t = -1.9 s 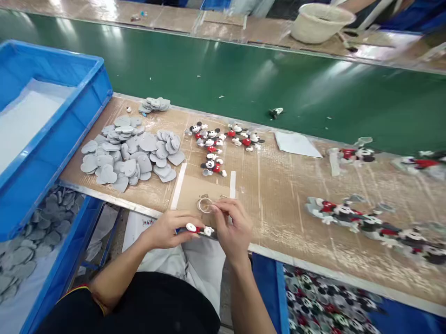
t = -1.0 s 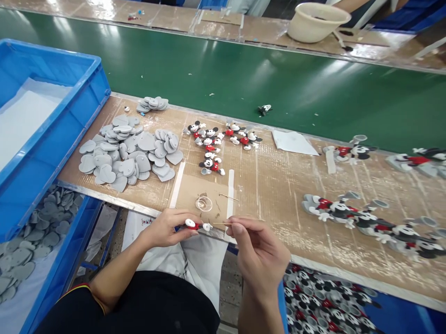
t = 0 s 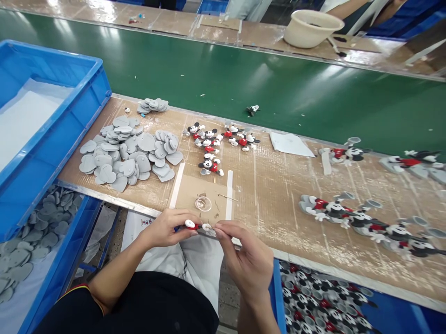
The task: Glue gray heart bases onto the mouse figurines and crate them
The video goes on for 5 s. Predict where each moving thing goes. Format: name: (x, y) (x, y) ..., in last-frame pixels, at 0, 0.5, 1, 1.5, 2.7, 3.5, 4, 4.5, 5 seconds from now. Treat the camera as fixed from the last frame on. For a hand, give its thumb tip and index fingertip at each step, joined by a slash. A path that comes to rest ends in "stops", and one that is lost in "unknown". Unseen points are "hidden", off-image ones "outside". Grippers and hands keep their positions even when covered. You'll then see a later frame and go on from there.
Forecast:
mouse figurine with red shorts: (198, 226) (197, 229) (196, 228) (195, 228) (216, 257) (214, 248) (216, 241) (208, 241) (206, 242)
gray heart base: hidden hidden hidden hidden hidden (162, 171) (156, 220) (191, 237) (190, 235)
thin glue stick: (211, 227) (211, 230) (209, 228) (209, 205) hidden hidden hidden hidden hidden
left hand: (198, 234)/(203, 227) (197, 236)/(204, 227) (196, 235)/(204, 226) (196, 235)/(202, 227) (157, 152)/(155, 149) (155, 189)/(166, 178) (173, 220)/(174, 202) (199, 250)/(199, 226) (196, 245)/(197, 223)
right hand: (217, 230)/(214, 231) (216, 232)/(212, 234) (216, 234)/(213, 235) (216, 207)/(210, 202) (212, 260)/(213, 249) (211, 253)/(211, 240) (215, 241)/(213, 232) (205, 244)/(203, 232) (203, 244)/(202, 232)

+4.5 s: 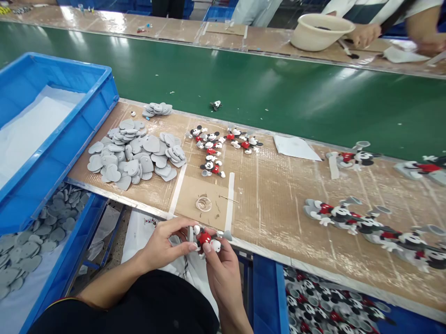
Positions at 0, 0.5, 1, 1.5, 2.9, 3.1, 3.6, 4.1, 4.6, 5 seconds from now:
mouse figurine with red shorts: (207, 240) (205, 240) (204, 240) (203, 235) (204, 230) (203, 230) (200, 230) (198, 241) (197, 237) (195, 232)
gray heart base: (190, 235) (189, 233) (188, 233) (186, 230) (188, 225) (187, 224) (185, 224) (183, 248) (183, 248) (184, 244)
left hand: (197, 247)/(198, 225) (195, 242)/(197, 221) (194, 244)/(199, 222) (192, 235)/(195, 220) (193, 226)/(195, 217) (193, 226)/(195, 217) (190, 226)/(193, 216) (187, 254)/(193, 236) (186, 242)/(187, 236) (189, 244)/(185, 233)
right hand: (204, 242)/(203, 231) (202, 243)/(201, 231) (200, 242)/(199, 232) (198, 242)/(202, 224) (195, 233)/(204, 215) (194, 232)/(201, 215) (190, 232)/(197, 218) (192, 246)/(198, 219) (197, 240)/(200, 218) (197, 236)/(192, 235)

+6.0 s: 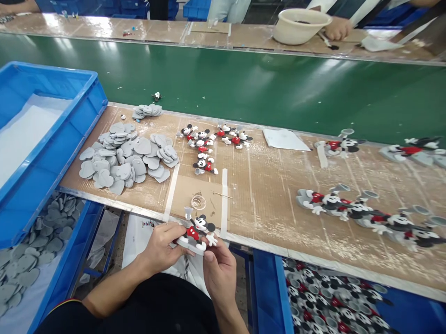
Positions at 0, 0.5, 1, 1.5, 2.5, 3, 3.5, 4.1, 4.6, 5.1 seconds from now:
mouse figurine with red shorts: (196, 231) (195, 230) (196, 229) (194, 228) (196, 234) (197, 236) (196, 235) (202, 245) (208, 259) (211, 263)
gray heart base: (190, 246) (191, 246) (194, 244) (192, 244) (192, 251) (194, 252) (192, 250) (194, 261) (197, 272) (200, 275)
left hand: (196, 247)/(188, 243) (197, 247)/(189, 241) (197, 246)/(189, 244) (194, 244)/(187, 241) (195, 251)/(186, 254) (197, 253)/(185, 255) (195, 252)/(188, 254) (194, 258)/(184, 258) (197, 268)/(186, 266) (197, 272)/(193, 260)
right hand: (205, 250)/(201, 240) (201, 250)/(196, 235) (200, 252)/(200, 234) (197, 251)/(197, 233) (198, 260)/(198, 241) (201, 260)/(198, 244) (196, 258)/(198, 242) (223, 238)/(200, 227) (222, 248)/(206, 244) (216, 259)/(209, 252)

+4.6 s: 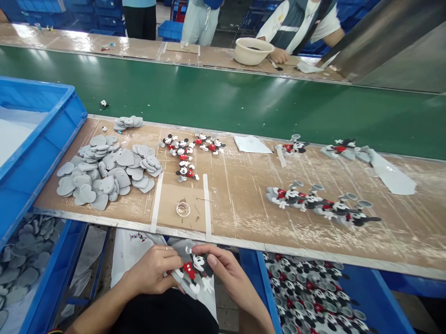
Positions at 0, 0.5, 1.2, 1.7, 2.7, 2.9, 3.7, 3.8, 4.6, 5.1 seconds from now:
mouse figurine with red shorts: (193, 267) (196, 268) (334, 257) (349, 230) (329, 224) (332, 226) (354, 240) stops
mouse figurine with red shorts: (214, 146) (214, 146) (214, 146) (214, 146) (214, 146) (214, 146) (214, 146) (214, 145) (223, 177) (181, 214)
gray heart base: (184, 283) (187, 281) (324, 254) (335, 229) hidden hidden (334, 235) stops
left hand: (186, 278)/(177, 277) (187, 282)/(183, 270) (187, 269)/(190, 260) (178, 259)/(179, 249) (174, 251)/(175, 242) (176, 257)/(177, 248) (172, 235)/(174, 233) (169, 233)/(170, 231) (174, 235)/(176, 235) (183, 243)/(178, 200)
right hand: (207, 253)/(193, 252) (202, 265)/(197, 259) (363, 266)/(350, 257) (349, 226)/(357, 225) (333, 217)/(342, 222) (331, 217)/(341, 222) (213, 160)/(221, 153) (211, 149)/(221, 142) (229, 176)/(234, 175) (190, 221)/(201, 203)

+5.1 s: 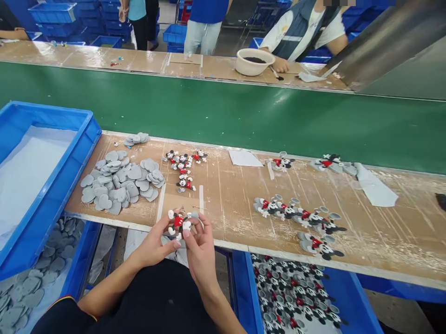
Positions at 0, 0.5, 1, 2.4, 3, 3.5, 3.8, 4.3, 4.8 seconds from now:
mouse figurine with red shorts: (180, 223) (175, 231) (166, 231) (174, 234) (179, 236) (182, 237) (183, 238) (183, 240) (173, 236)
thin glue stick: hidden hidden hidden (187, 214) (186, 227) (186, 228) (186, 231) (184, 234) (186, 216)
left hand: (181, 244)/(179, 211) (172, 250)/(180, 222) (170, 237)/(171, 234) (173, 233)/(178, 237) (179, 235)/(185, 240) (182, 237)/(188, 240) (183, 239)/(188, 243) (183, 241)/(188, 244) (174, 236)/(181, 238)
right hand: (186, 229)/(196, 214) (182, 233)/(183, 218) (190, 228)/(186, 226) (192, 209)/(189, 213) (194, 225)/(192, 224) (194, 228)/(191, 227) (192, 230)/(189, 231) (189, 233)/(187, 234) (192, 217)/(190, 218)

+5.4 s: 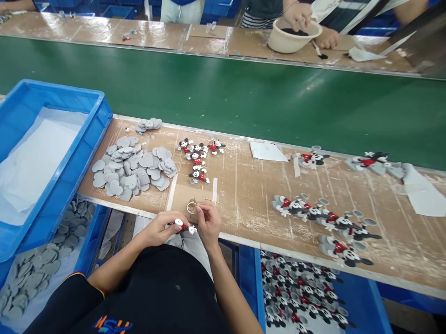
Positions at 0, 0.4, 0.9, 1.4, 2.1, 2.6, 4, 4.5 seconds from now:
thin glue stick: (194, 205) (194, 206) (202, 207) (199, 224) (197, 226) stops
right hand: (198, 207)/(196, 209) (197, 207)/(196, 209) (211, 206)/(207, 207) (207, 225)/(206, 224) (203, 226)/(202, 225) (204, 228)/(203, 227) (204, 230)/(203, 230) (203, 230)/(202, 231)

